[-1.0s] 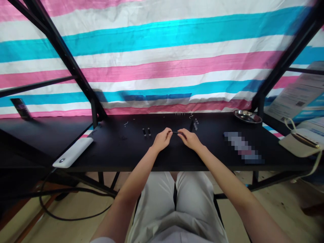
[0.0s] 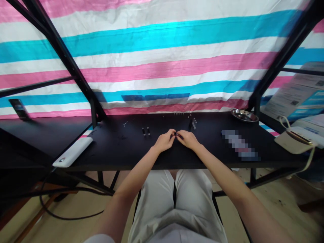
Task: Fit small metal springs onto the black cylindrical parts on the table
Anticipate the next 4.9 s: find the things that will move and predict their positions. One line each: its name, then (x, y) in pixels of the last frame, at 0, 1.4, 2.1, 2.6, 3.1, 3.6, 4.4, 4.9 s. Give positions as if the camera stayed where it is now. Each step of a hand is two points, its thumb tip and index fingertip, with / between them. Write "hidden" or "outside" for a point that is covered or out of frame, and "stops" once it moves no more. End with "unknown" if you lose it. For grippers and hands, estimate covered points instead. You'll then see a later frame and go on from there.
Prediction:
black cylindrical part: (173, 134) (191, 127) stops
black cylindrical part: (148, 130) (148, 130) (148, 130) (148, 130) (154, 130) (160, 129) (165, 129) (168, 130)
small translucent insert with spring: (177, 134) (195, 129) stops
small translucent insert with spring: (149, 134) (149, 134) hidden hidden hidden (164, 130) (174, 132) (175, 134)
left hand: (174, 137)/(176, 132) (166, 132)/(167, 131) (159, 133)/(157, 133) (159, 130)/(159, 131) (151, 127)/(147, 124) (161, 126)/(162, 129) (168, 128)/(166, 132) (172, 132)/(169, 132)
right hand: (178, 136)/(177, 135) (194, 130)/(195, 132) (196, 131)/(199, 126) (200, 128)/(201, 125) (200, 127)/(201, 124) (196, 128)/(195, 124) (177, 135)/(176, 135) (177, 136)/(174, 134)

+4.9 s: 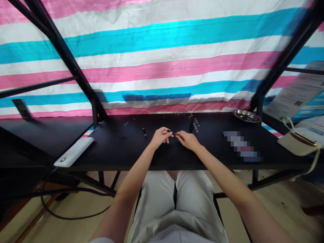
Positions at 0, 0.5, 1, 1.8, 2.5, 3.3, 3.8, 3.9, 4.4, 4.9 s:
black cylindrical part: (169, 131) (174, 131) (190, 131) stops
black cylindrical part: (144, 132) (144, 132) (144, 132) (144, 132) (154, 126) (168, 130) (165, 129) (165, 130) (173, 134) (183, 132)
small translucent insert with spring: (176, 135) (187, 130) (199, 132) stops
small translucent insert with spring: (145, 135) (145, 135) (145, 135) (145, 135) (159, 126) (173, 132) (172, 130) (173, 131) (179, 137) (201, 135)
left hand: (173, 132)/(170, 132) (177, 133)/(175, 132) (192, 134)/(191, 134) (177, 137)/(173, 135) (156, 127)/(155, 126) (169, 131)/(168, 129) (167, 129)/(165, 129) (167, 130)/(165, 129) (176, 136)/(174, 134) (186, 134)/(184, 134)
right hand: (177, 137)/(175, 135) (188, 134)/(189, 135) (199, 133)/(200, 134) (196, 133)/(200, 133) (178, 128)/(179, 120) (176, 132)/(172, 131) (177, 132)/(174, 131) (177, 133)/(175, 133) (179, 140)/(179, 139) (200, 137)/(201, 137)

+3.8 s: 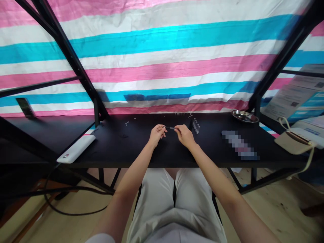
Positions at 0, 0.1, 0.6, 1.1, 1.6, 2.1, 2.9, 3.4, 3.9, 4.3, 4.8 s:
black cylindrical part: (165, 128) (165, 129) (172, 132) (183, 131) (189, 133) (189, 133) (171, 124) (161, 122) (163, 123) (164, 123) (167, 127)
small translucent insert with spring: (172, 128) (173, 129) (178, 136) (199, 133) (199, 134) (199, 134) (186, 132) (173, 124) (172, 126) (172, 128) (174, 131)
left hand: (167, 128)/(165, 127) (167, 128)/(165, 128) (175, 134)/(174, 132) (185, 133)/(183, 132) (191, 136)/(188, 134) (190, 137)/(187, 132) (175, 125)/(174, 123) (165, 122)/(164, 120) (165, 123)/(165, 121) (166, 123)/(167, 122) (171, 126)/(172, 126)
right hand: (176, 130)/(174, 129) (177, 131)/(175, 131) (179, 138)/(179, 137) (199, 135)/(199, 135) (199, 135)/(200, 135) (198, 136)/(199, 135) (187, 136)/(188, 137) (174, 130)/(174, 130) stops

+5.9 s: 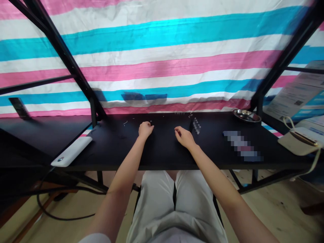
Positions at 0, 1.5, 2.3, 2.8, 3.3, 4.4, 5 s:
black cylindrical part: (191, 129) (191, 129) (178, 130) (175, 129) (178, 130) (177, 132) (151, 126)
small translucent insert with spring: (197, 130) (199, 131) (196, 133) (184, 132) (183, 133) (180, 129) hidden
left hand: (154, 127)/(152, 127) (186, 133)/(191, 124) (178, 132)/(177, 131) (176, 130)/(175, 129) (178, 133)/(181, 126) (178, 134)/(177, 131) (154, 130)/(152, 130)
right hand: (176, 132)/(174, 130) (201, 132)/(202, 130) (195, 135)/(196, 135) (185, 136)/(186, 136) (184, 137)/(185, 136) (179, 137)/(178, 134) (178, 137)/(177, 134)

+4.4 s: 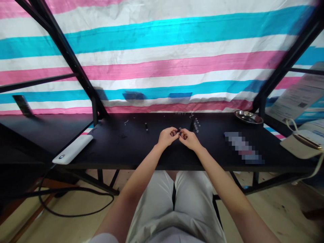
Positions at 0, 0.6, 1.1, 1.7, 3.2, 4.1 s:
black cylindrical part: (192, 126) (192, 126) (192, 126) (192, 126) (192, 126) (175, 127)
black cylindrical part: (177, 132) (152, 126) stops
small translucent insert with spring: (197, 127) (197, 127) (197, 127) (197, 127) (198, 128) (187, 129)
small translucent insert with spring: (180, 130) hidden hidden hidden (151, 129) (151, 129)
left hand: (178, 134)/(177, 131) (154, 130)/(152, 130) (152, 129)/(151, 130) (152, 129)/(151, 130) (189, 134)/(194, 125) (175, 128)/(175, 125)
right hand: (180, 137)/(179, 134) (179, 137)/(177, 134) (179, 136)/(178, 135) (180, 136)/(179, 135) (197, 133)/(199, 131) (188, 132)/(189, 134)

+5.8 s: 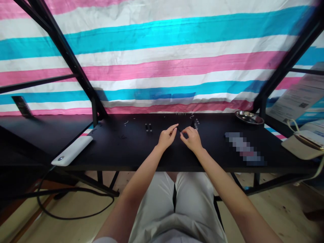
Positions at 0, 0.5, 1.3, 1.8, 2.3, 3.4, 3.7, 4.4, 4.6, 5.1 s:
black cylindrical part: (177, 130) (174, 129) (176, 130) (164, 127) (155, 127) hidden hidden (155, 128) stops
left hand: (176, 130)/(178, 125) (178, 129)/(177, 129) (180, 132)/(179, 132) (167, 129)/(165, 130) (157, 130)/(155, 131) (161, 130)/(163, 126) (162, 128)/(163, 127) (156, 130)/(154, 130) stops
right hand: (182, 133)/(182, 134) (182, 134)/(181, 135) (181, 134)/(182, 135) (180, 136)/(178, 134) (181, 137)/(178, 136) (199, 130)/(200, 126) stops

